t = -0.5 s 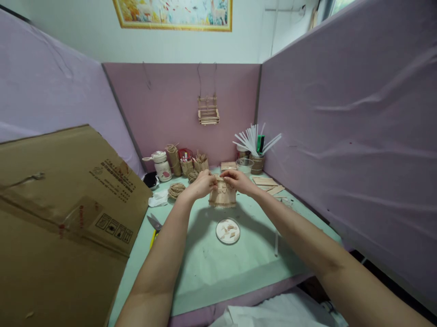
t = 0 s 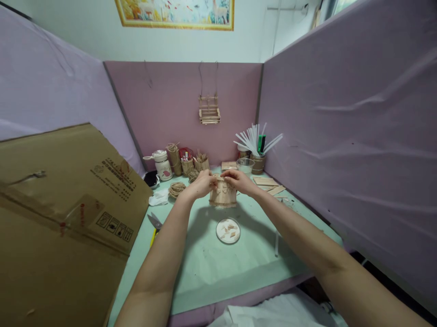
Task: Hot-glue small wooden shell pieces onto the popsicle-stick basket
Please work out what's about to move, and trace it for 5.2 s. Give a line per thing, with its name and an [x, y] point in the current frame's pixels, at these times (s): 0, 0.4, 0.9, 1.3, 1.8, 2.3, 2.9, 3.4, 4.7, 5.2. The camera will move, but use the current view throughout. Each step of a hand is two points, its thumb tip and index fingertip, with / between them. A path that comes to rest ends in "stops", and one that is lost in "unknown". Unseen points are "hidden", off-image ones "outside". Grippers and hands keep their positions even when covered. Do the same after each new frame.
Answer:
pink hot glue gun: hidden hidden hidden hidden hidden hidden hidden [294, 223] [256, 197] [254, 194]
left hand: [216, 187]/[216, 189] [216, 188]/[217, 190] [218, 187]/[217, 188] [218, 186]/[218, 189] [218, 185]/[218, 188] [218, 186]/[218, 189] [215, 186]/[213, 189] [215, 187]/[213, 189] [226, 181]/[223, 183] [228, 182]/[227, 183]
right hand: [224, 178]/[221, 178] [225, 178]/[221, 177] [224, 178]/[222, 177] [222, 178]/[221, 176] [222, 177]/[221, 176] [223, 178]/[221, 175] [223, 175]/[220, 173] [270, 200]/[268, 194] [259, 204]/[255, 209] [255, 200]/[251, 205]

